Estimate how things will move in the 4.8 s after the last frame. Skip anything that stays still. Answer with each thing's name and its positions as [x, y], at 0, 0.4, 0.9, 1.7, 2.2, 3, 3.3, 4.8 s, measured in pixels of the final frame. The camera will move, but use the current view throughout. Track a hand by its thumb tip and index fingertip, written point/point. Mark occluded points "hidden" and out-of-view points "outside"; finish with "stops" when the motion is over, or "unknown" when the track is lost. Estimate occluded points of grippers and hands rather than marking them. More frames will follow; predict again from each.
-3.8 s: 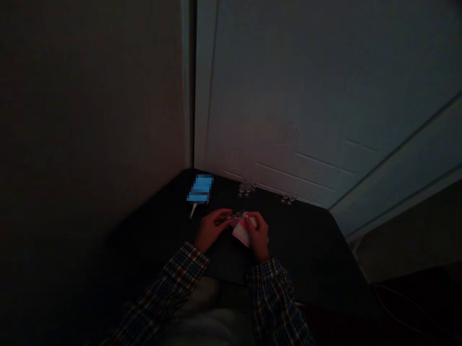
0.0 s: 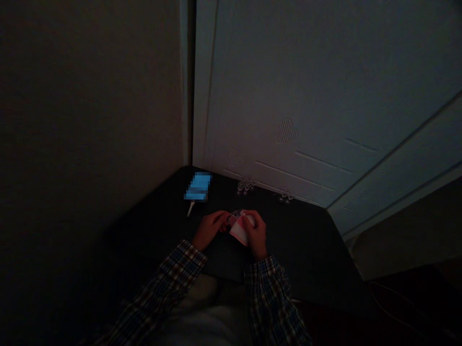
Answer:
left hand: [228, 215]/[232, 216] [233, 220]/[233, 214] [230, 218]/[233, 217] [229, 218]/[233, 210] [230, 218]/[232, 211] [231, 218]/[232, 215] [232, 220]/[232, 216] [223, 210]/[224, 207]

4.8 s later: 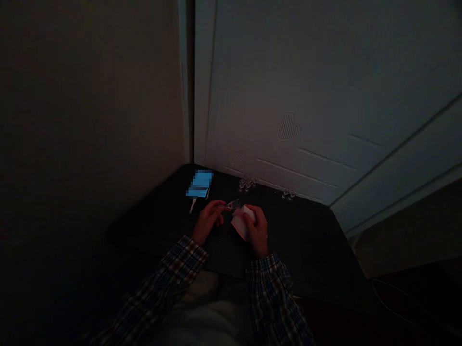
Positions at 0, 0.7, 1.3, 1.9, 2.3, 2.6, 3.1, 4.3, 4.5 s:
small clear ornament: [234, 205] [235, 210] [240, 211] [238, 210] [235, 211] stops
left hand: [224, 207]/[225, 204] [228, 210]/[230, 210] [234, 218]/[237, 211] [230, 212]/[233, 212] [232, 216]/[231, 215] [234, 219]/[231, 215] [231, 216]/[230, 214] stops

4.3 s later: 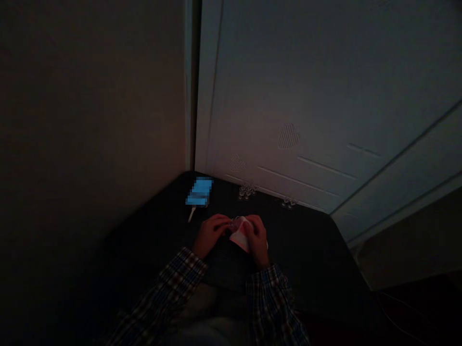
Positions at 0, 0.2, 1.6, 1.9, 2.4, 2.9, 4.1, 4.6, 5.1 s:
left hand: [230, 224]/[234, 224] [231, 225]/[234, 223] [233, 225]/[235, 226] [234, 226]/[238, 226] [235, 228]/[241, 227] [234, 228]/[237, 226] [235, 232]/[235, 230] [232, 227]/[231, 227] [236, 233]/[236, 231]

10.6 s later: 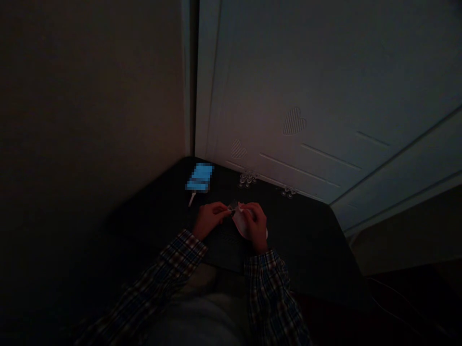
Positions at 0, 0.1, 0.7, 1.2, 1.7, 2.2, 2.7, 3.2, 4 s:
left hand: [232, 212]/[230, 213] [232, 212]/[230, 213] [236, 221]/[235, 220] [234, 216]/[231, 216] [233, 214]/[231, 215] [236, 221]/[235, 221] [237, 221]/[233, 223] [233, 213]/[230, 216] [237, 222]/[235, 222]

